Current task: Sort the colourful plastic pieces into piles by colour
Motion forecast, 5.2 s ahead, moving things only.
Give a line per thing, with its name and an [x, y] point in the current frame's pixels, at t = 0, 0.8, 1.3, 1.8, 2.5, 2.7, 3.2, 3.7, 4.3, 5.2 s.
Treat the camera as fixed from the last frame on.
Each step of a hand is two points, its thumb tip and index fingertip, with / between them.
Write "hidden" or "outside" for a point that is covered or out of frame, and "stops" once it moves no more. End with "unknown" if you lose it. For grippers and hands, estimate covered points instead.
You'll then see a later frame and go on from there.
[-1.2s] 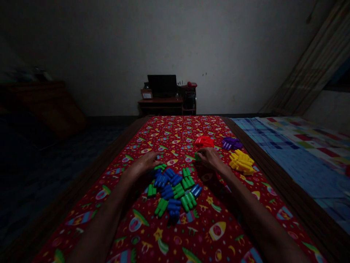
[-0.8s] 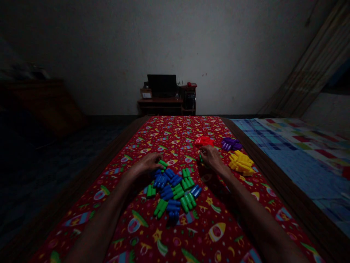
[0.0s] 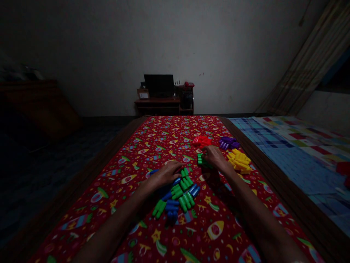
green plastic block: [185, 172] [184, 167] [184, 164] [206, 154] hidden hidden hidden hidden hidden hidden
green plastic block: [177, 191] [177, 191] [177, 191] [177, 191] [182, 182] [183, 180] [187, 174] [196, 172] hidden hidden
green plastic block: [159, 209] [159, 209] [159, 209] [159, 209] [159, 209] [159, 209] [159, 209] [159, 209] [159, 209] [182, 175]
bunch of blue blocks: [167, 188] [167, 188] [167, 188] [167, 188] [167, 188] [158, 186] [173, 177] [178, 171] [165, 173] [165, 173]
left hand: [180, 176]/[186, 167] [189, 186]/[191, 179] [182, 164]/[182, 158] [168, 173]/[171, 164] [163, 168]/[166, 162] [165, 169]/[169, 163] [171, 177]/[174, 174] [183, 170]/[184, 168] [167, 158]/[170, 156] [153, 157]/[158, 156]
right hand: [205, 155]/[201, 151] [205, 153]/[207, 159] [187, 160]/[191, 166] [205, 153]/[209, 159] [177, 194]/[175, 191] [173, 195]/[167, 184] [190, 174]/[186, 173] [198, 170]/[196, 169] [206, 165]/[203, 167] [185, 183]/[188, 183]

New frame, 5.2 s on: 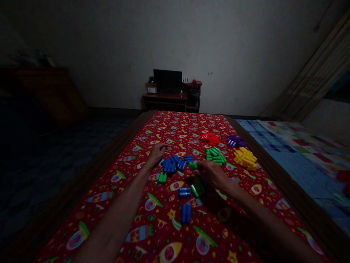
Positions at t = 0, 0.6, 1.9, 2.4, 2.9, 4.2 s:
green plastic block: [197, 188] [197, 188] [222, 161] [223, 160] hidden hidden
green plastic block: [162, 178] [162, 178] [162, 178] [162, 178] hidden [226, 157]
right hand: [196, 172]/[198, 173] [203, 171]/[205, 174] [216, 170]/[215, 159] [226, 164]/[226, 159] [163, 186]/[160, 184] [227, 151]/[223, 151]

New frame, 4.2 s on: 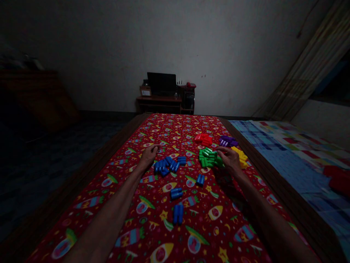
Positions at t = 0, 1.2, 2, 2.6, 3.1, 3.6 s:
blue plastic block: [201, 180] [189, 173] hidden hidden hidden hidden
bunch of blue blocks: [167, 166] [175, 157] [179, 162] [175, 169] [178, 172] [175, 168]
left hand: [158, 147]/[161, 146] [175, 162]/[173, 152] [175, 160]/[177, 158] [174, 159]/[176, 161] [173, 159]/[175, 165] [172, 160]/[175, 157]
right hand: [218, 151]/[214, 151] [191, 177]/[185, 173] [188, 174]/[181, 164] [188, 179]/[180, 169] [227, 181]/[221, 182] [183, 179]/[175, 170]

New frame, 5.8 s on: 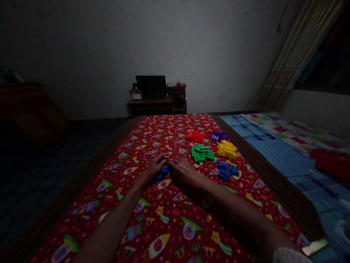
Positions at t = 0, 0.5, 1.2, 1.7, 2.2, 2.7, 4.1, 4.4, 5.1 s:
left hand: [167, 161]/[170, 155] [166, 156]/[167, 153] [161, 149]/[158, 139] [183, 158]/[185, 151] [167, 173]/[171, 169] [197, 180]/[196, 174] [164, 178]/[169, 168] [162, 182]/[165, 179] [203, 180]/[200, 178]
right hand: [173, 173]/[168, 164] [235, 170]/[233, 169] [215, 173]/[209, 171] [206, 163]/[200, 161] [227, 169]/[220, 166] [202, 181]/[195, 177] [236, 163]/[233, 159] [235, 169]/[231, 166] [212, 181]/[207, 180]

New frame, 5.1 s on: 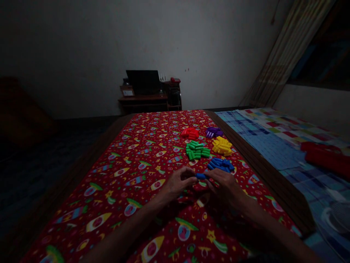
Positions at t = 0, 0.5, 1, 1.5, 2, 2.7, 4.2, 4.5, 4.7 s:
bunch of red blocks: [190, 134] [190, 134] [190, 134] [190, 134] [190, 134] [190, 134] [190, 134] [181, 135] [174, 136]
bunch of purple blocks: [214, 132] [214, 132] [214, 132] [214, 132] [214, 132] [214, 132] [209, 133] [200, 139] [192, 144]
bunch of yellow blocks: [222, 145] [222, 145] [222, 145] [222, 145] [222, 145] [222, 145] [222, 145] [215, 149] [210, 151]
left hand: [198, 179]/[195, 177] [175, 160]/[176, 157] [137, 158]/[138, 152] [139, 156]/[140, 153] [139, 157]/[140, 153] [139, 157]/[140, 153] [139, 157]/[140, 156] stops
right hand: [207, 180]/[202, 179] [232, 166]/[227, 163] [246, 136]/[241, 140] [240, 138]/[237, 143] [240, 138]/[237, 144] [240, 139]/[237, 144] [212, 120]/[206, 126] unknown

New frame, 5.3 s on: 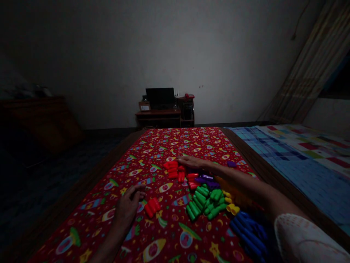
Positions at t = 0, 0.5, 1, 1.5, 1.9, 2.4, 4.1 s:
bunch of red blocks: [176, 171] [160, 199] [164, 212] [164, 212] [139, 205] [136, 193] [115, 196]
bunch of purple blocks: [206, 180] [202, 179] [178, 183] [175, 187] [175, 187] [175, 187] hidden
bunch of yellow blocks: [231, 202] [234, 191] [219, 207] [211, 202] [165, 184] [159, 191] [136, 197]
bunch of green blocks: [206, 202] [206, 201] [183, 214] [193, 224] [155, 203] [131, 225] [118, 237]
bunch of blue blocks: [250, 234] [250, 234] [250, 234] [246, 229] [173, 210] [166, 218] [155, 224]
left hand: [141, 192]/[144, 189] [153, 180]/[153, 171] [226, 245]/[234, 219] outside [173, 235]/[178, 216] [149, 232]/[139, 202] [109, 205]/[115, 186]
right hand: [177, 163]/[176, 169] [234, 157]/[226, 163] [199, 183]/[187, 177] [254, 216]/[239, 199] [176, 185]/[166, 181] unknown

